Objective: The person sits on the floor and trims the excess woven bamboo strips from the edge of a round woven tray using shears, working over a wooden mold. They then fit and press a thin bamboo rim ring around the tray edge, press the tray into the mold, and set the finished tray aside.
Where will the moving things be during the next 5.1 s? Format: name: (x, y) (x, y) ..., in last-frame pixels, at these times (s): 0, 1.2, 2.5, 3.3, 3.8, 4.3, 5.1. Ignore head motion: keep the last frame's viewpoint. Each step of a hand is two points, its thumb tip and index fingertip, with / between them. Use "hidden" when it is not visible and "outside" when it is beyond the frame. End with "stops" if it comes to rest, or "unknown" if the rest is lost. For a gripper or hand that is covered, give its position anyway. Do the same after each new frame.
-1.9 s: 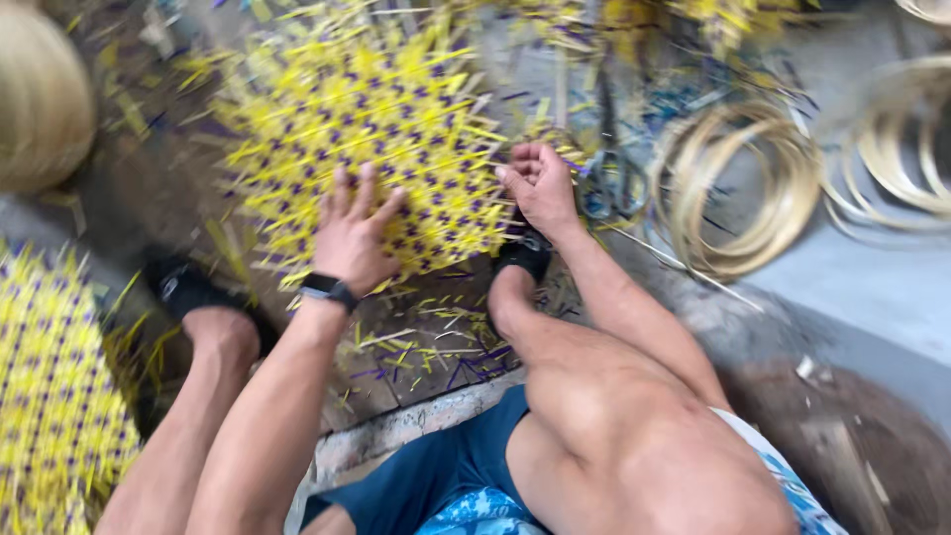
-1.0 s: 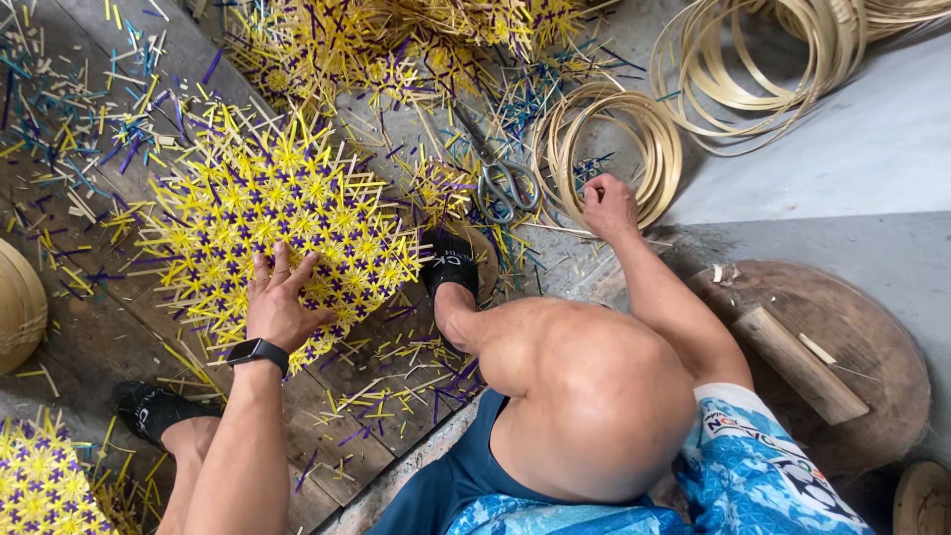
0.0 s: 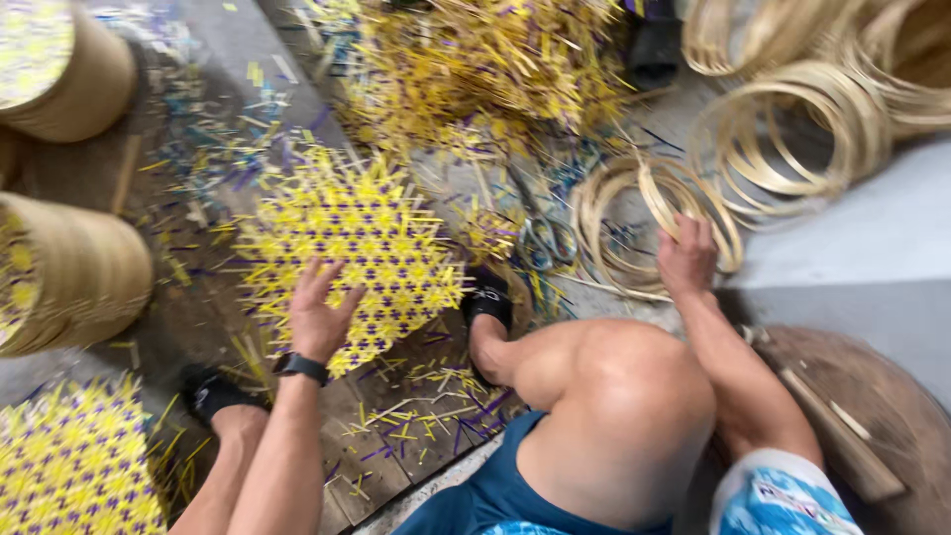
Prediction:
thin bamboo rim ring: (684, 208) (356, 177) (365, 219) (362, 236) (376, 261) (373, 260) (375, 271)
left hand: (363, 290)/(340, 263) (206, 232)/(240, 232) (216, 255)/(246, 265) (260, 282)/(262, 275) (302, 299)/(290, 294) (302, 295)/(289, 292) (307, 294)/(300, 292)
right hand: (659, 232)/(675, 215) (389, 59)/(388, 98) (389, 126)/(384, 164) (408, 202)/(405, 191) (421, 226)/(417, 213) (414, 225)/(413, 212) (410, 228)/(410, 216)

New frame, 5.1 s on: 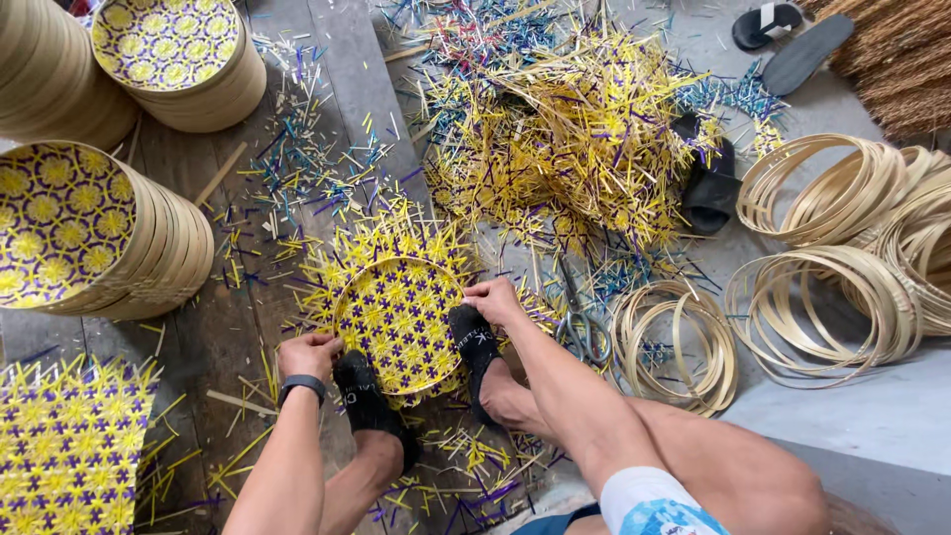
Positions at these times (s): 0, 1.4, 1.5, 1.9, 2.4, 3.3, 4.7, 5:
round wooden mold: hidden hidden hidden hidden hidden (396, 325) (419, 330) (417, 331)
large metal shears: (580, 320) (580, 320) (580, 320) (580, 320) (574, 319) (565, 319) (487, 304) (478, 305)
left hand: (341, 333)/(334, 330) (390, 263)/(389, 269) (392, 264)/(388, 271) (371, 263)/(369, 286) (389, 281)/(374, 281) (437, 346)/(356, 306) (438, 355)/(401, 298) (437, 358)/(404, 298)
right hand: (458, 297)/(460, 287) (420, 260)/(425, 269) (419, 258)/(432, 284) (414, 257)/(430, 281) (446, 244)/(453, 247) (561, 346)/(573, 333) (508, 311)/(519, 297) (493, 322)/(509, 298)

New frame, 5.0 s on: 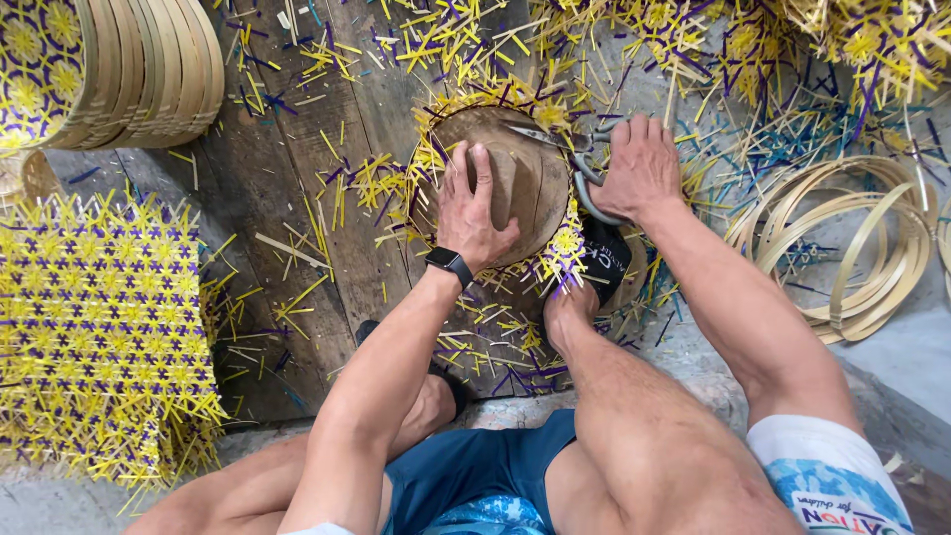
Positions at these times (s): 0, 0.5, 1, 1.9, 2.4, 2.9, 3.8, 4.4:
yellow and purple woven bamboo mat: (490, 187) (488, 193) (483, 202) (483, 203) (481, 202) (482, 203) stops
thin bamboo rim ring: (490, 187) (488, 193) (483, 202) (483, 203) (481, 202) (482, 203) stops
round wooden mold: (492, 186) (491, 193) (484, 202) (484, 203) (482, 202) (483, 203) stops
large metal shears: (580, 153) (589, 166) (588, 157) (601, 160) (603, 160) (609, 164) (599, 172) (569, 155)
yellow and purple woven offcut: hidden (570, 121) (617, 144) (556, 115) (571, 139) (565, 150) (555, 138) (547, 128)
left hand: (514, 220)/(478, 140) (495, 238)/(501, 153) (512, 245)/(511, 165) (519, 249)/(519, 183) (518, 211)/(428, 164) (513, 223)/(427, 164) (530, 221)/(478, 174) (526, 247)/(508, 183)
right hand: (594, 176)/(626, 145) (610, 163)/(626, 139) (616, 144)/(627, 142) (616, 158)/(626, 137) (616, 158)/(631, 143) (624, 152)/(630, 142) (606, 164)/(625, 142) (603, 155)/(611, 137)

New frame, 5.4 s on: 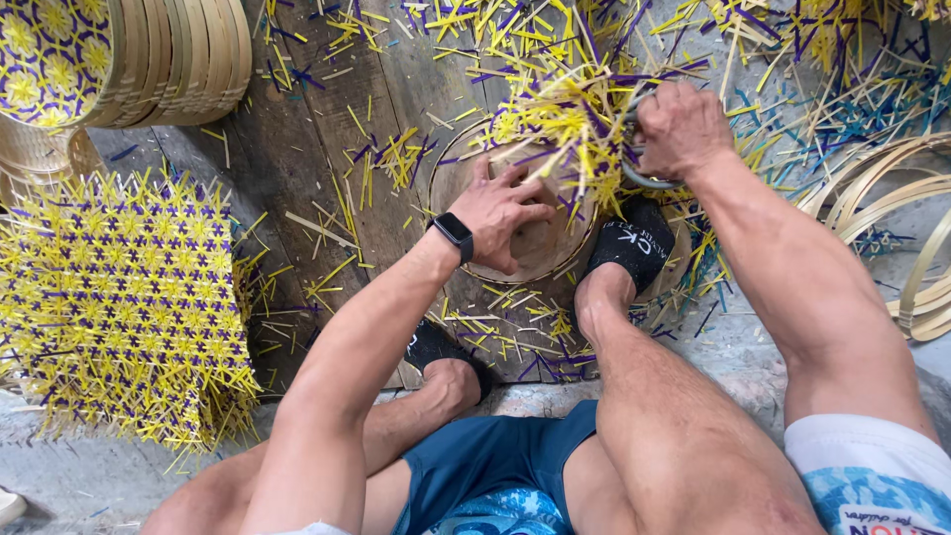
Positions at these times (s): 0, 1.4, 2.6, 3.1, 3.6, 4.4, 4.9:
yellow and purple woven bamboo mat: (513, 201) (510, 212) (517, 214) (513, 205) (519, 187) (514, 171) (491, 154)
thin bamboo rim ring: (513, 201) (510, 212) (518, 214) (513, 205) (518, 187) (514, 171) (491, 154)
round wooden mold: (513, 201) (510, 212) (518, 214) (513, 205) (518, 187) (514, 172) (490, 154)
large metal shears: (632, 141) (832, 280) (718, 124) stops
yellow and purple woven offcut: (568, 119) (576, 55) hidden hidden hidden hidden hidden
left hand: (505, 272)/(553, 213) (528, 82)/(444, 38) (537, 131)/(527, 121) (441, 174)/(435, 179) (431, 172)/(436, 170) (490, 248)/(492, 239) (461, 230)/(461, 218)
right hand: (646, 134)/(654, 114) (853, 306)/(883, 289) (578, 201)/(591, 197) (589, 199)/(604, 193) (601, 180)/(601, 172) (591, 204)/(589, 195) (573, 195)/(596, 163)

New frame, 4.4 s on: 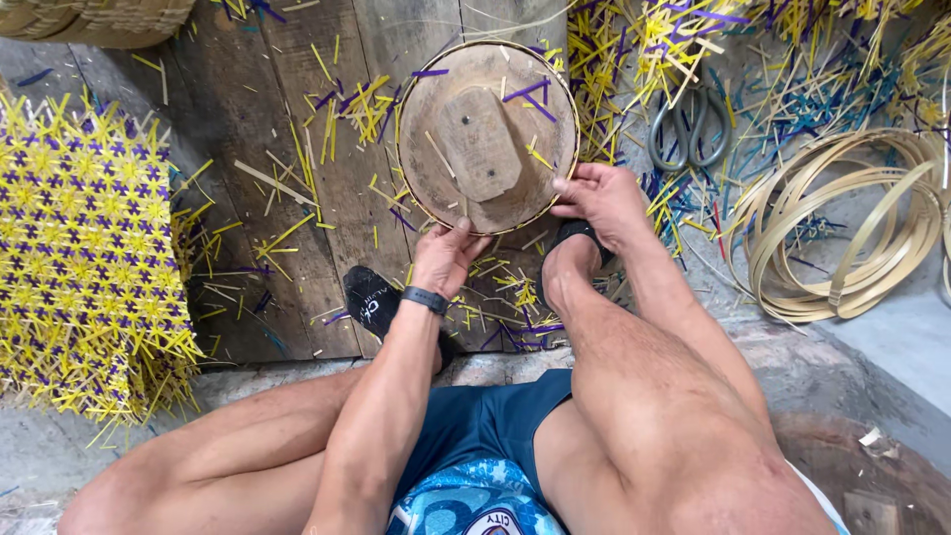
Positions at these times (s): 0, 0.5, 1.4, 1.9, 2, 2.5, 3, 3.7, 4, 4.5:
yellow and purple woven bamboo mat: (487, 138) (465, 117) (349, 61) (412, 88) (437, 96) (452, 88) outside outside outside outside
thin bamboo rim ring: (487, 138) (466, 117) (355, 63) (420, 90) (443, 97) (456, 90) outside hidden hidden hidden
round wooden mold: (487, 138) (465, 117) (565, 124) (534, 113) (545, 126) (503, 116) (460, 105) stops
yellow and purple woven bamboo mat: (86, 230) (86, 230) (86, 230) (86, 230) (86, 230) (86, 230) (86, 230) (86, 230) (34, 231) outside
left hand: (458, 217)/(460, 208) (431, 195)/(430, 182) (200, 30)/(244, 90) (291, 41)/(328, 52) (326, 45)/(356, 53) (566, 147)/(542, 95) (245, 62)/(247, 24) outside (201, 196)/(52, 152) outside
right hand: (562, 178)/(560, 168) (546, 166)/(569, 137) (594, 146)/(567, 135) (584, 138)/(577, 128) (567, 152)/(561, 145) (581, 179)/(588, 161) (586, 163)/(588, 155) (589, 159)/(592, 153) (588, 157)/(590, 150) (579, 145)/(585, 138)

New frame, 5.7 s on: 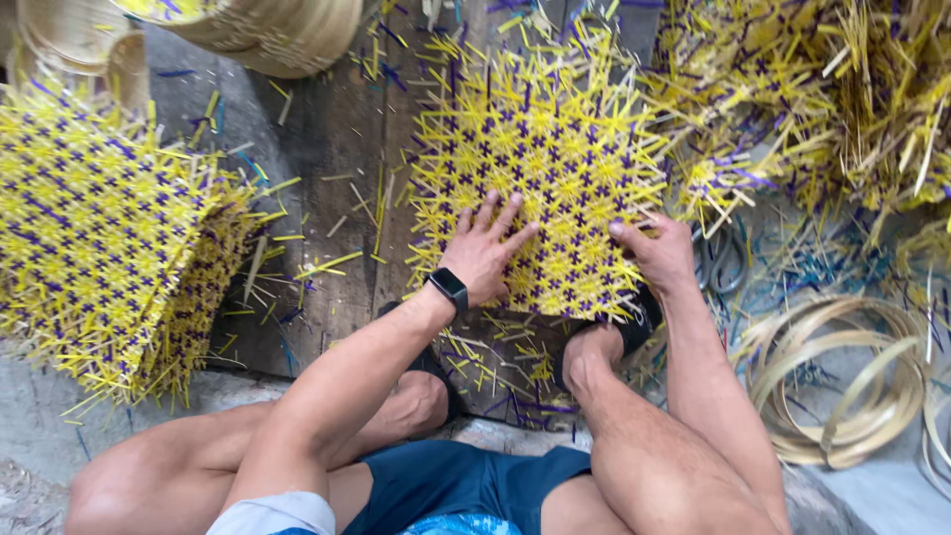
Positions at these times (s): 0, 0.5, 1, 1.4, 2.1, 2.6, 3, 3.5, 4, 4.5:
yellow and purple woven bamboo mat: (163, 4) (163, 4) outside outside outside outside outside outside outside hidden
yellow and purple woven bamboo mat: (538, 181) (537, 193) (532, 202) (535, 192) (522, 194) (525, 201) (526, 195) (560, 237) stops
thin bamboo rim ring: hidden hidden hidden hidden (854, 406) (854, 406) (855, 418) outside (683, 525) (560, 494)
stack of round woven trays: (245, 30) (245, 30) outside (303, 20) stops
left hand: (499, 294)/(534, 225) (318, 69)/(330, 66) (313, 31)/(315, 6) (491, 212)/(493, 167) (501, 300)/(546, 252) (495, 307)/(538, 258) (488, 317)/(532, 262) (727, 409)/(776, 371) (585, 369)/(633, 333) (444, 276)/(461, 329)
right hand: (612, 230)/(617, 228) (613, 233)/(619, 229) (612, 242)/(618, 241) (607, 241)/(615, 238) (597, 237)/(606, 238) (600, 242)/(616, 236) (788, 425)/(827, 435) outside (681, 405)/(690, 398) (461, 409)/(475, 378)

